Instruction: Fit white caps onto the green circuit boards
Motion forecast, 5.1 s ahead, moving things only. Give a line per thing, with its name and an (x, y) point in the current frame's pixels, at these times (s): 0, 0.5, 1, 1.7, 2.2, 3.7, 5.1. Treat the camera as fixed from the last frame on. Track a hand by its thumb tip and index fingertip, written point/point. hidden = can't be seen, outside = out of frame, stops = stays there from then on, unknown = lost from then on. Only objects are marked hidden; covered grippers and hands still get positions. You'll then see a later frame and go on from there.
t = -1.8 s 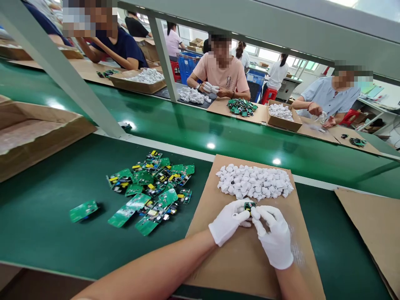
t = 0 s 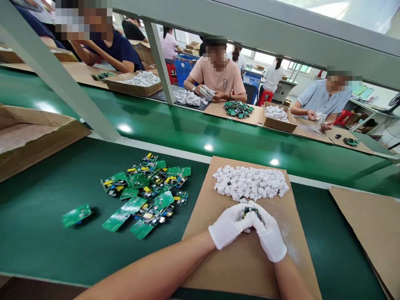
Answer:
small green circuit board: (252, 213) (252, 219) (256, 220) (255, 211) stops

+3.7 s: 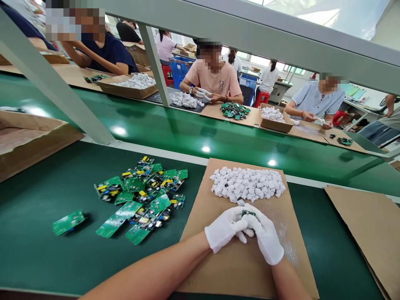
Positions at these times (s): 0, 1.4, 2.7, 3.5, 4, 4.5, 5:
small green circuit board: (248, 213) (250, 214) (195, 148) (122, 136) stops
white plastic cap: hidden hidden (195, 145) (121, 133) stops
small green circuit board: (182, 174) (182, 174) (182, 174) (185, 169) (247, 215) (246, 220) (241, 216)
white plastic cap: hidden hidden hidden hidden hidden (267, 203) (251, 216)
left hand: (253, 223)/(255, 221) (253, 218)/(257, 217) (196, 155)/(193, 156) (191, 174)/(188, 168) (244, 200)/(253, 207) (246, 212)/(254, 213) (243, 209)/(252, 212)
right hand: (251, 215)/(245, 204) (249, 216)/(245, 203) (244, 220)/(241, 204) (249, 219)/(243, 208) (261, 203)/(259, 187) (265, 202)/(264, 197) (255, 219)/(247, 209)

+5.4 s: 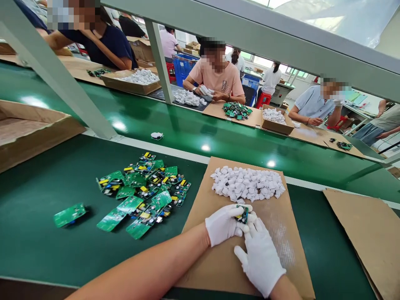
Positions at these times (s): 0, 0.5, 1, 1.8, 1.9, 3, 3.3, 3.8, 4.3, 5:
small green circuit board: (242, 215) (243, 213) (246, 210) (246, 212) (246, 211) (245, 209) (250, 212) (247, 215) (247, 212) (250, 220)
left hand: (244, 210)/(252, 210) (244, 207)/(252, 208) (248, 217)/(250, 207) (249, 220)/(252, 205) (250, 220)/(253, 207) (255, 216)/(253, 218) (253, 214)/(257, 218) (250, 210)/(250, 217) (255, 219)/(254, 220) (252, 217)/(256, 215)
right hand: (246, 240)/(245, 219) (258, 227)/(260, 208) (267, 217)/(269, 204) (257, 219)/(256, 214) (254, 219)/(254, 215) (249, 222)/(250, 212) (249, 217)/(253, 201) (250, 219)/(246, 208) (247, 220)/(254, 196) (254, 214)/(251, 200)

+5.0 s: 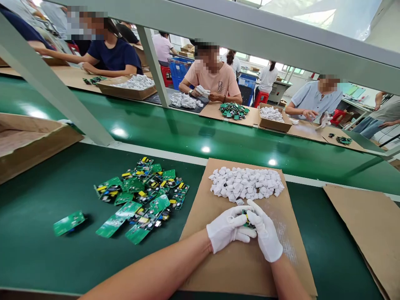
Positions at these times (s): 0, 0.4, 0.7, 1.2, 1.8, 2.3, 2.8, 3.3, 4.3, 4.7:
small green circuit board: (248, 220) (248, 220) (249, 221) (248, 214) (244, 214) (246, 213) (250, 216) (247, 215) (236, 195) (221, 177)
white plastic cap: hidden hidden hidden hidden hidden (247, 220) (247, 218) (243, 212) (236, 199) (220, 179)
left hand: (250, 217)/(254, 215) (248, 216)/(247, 218) (250, 218)/(251, 220) (252, 219)/(258, 216) (252, 218)/(253, 219) (253, 219)/(254, 221) (246, 209)/(256, 215) (254, 227)/(257, 223) (247, 201)/(249, 204) unknown
right hand: (253, 214)/(249, 200) (249, 215)/(244, 203) (250, 214)/(246, 202) (250, 215)/(247, 202) (251, 214)/(245, 205) (254, 214)/(246, 204) (245, 217)/(247, 201) (250, 216)/(245, 205) (256, 217)/(252, 199) (242, 223)/(239, 203)

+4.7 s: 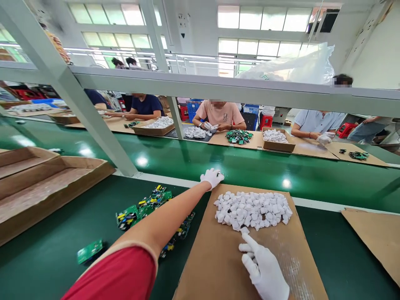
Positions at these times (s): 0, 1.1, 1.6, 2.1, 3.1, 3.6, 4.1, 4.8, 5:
small green circuit board: (207, 223) (155, 220) stops
white plastic cap: (206, 223) (156, 214) stops
small green circuit board: (187, 215) (182, 216) (191, 231) (219, 272) (235, 265) (234, 265) (238, 272) (244, 271) (243, 272)
right hand: (247, 256)/(243, 231) (246, 252)/(242, 237) (250, 248)/(247, 233) (251, 241)/(252, 230) unknown

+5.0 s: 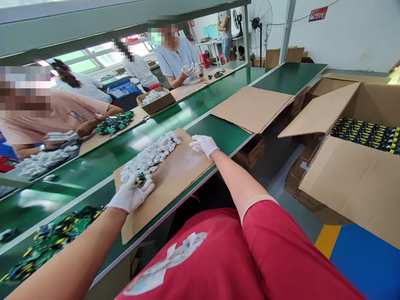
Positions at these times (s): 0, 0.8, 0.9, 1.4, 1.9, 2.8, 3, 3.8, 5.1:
small green circuit board: (140, 179) (146, 169) (149, 172) (146, 174) (148, 173) (143, 170) (144, 170) (146, 171) (139, 168)
white plastic cap: hidden hidden hidden (175, 143) (172, 142) hidden hidden (165, 157) (148, 168)
left hand: (136, 176)/(145, 174) (142, 165)/(151, 166) (144, 165)/(153, 166) (141, 166)/(154, 165) (143, 166)/(156, 165) (137, 166)/(149, 162) (138, 165)/(150, 162) (137, 164)/(152, 162) (133, 163)/(146, 162)
right hand: (192, 134)/(191, 138) (183, 143)/(183, 141) (178, 141)/(176, 136) (173, 144)/(174, 142) (169, 144)/(171, 144) (179, 175)/(170, 164) (178, 187)/(165, 171) (167, 159)/(165, 157) (153, 166)/(144, 165)

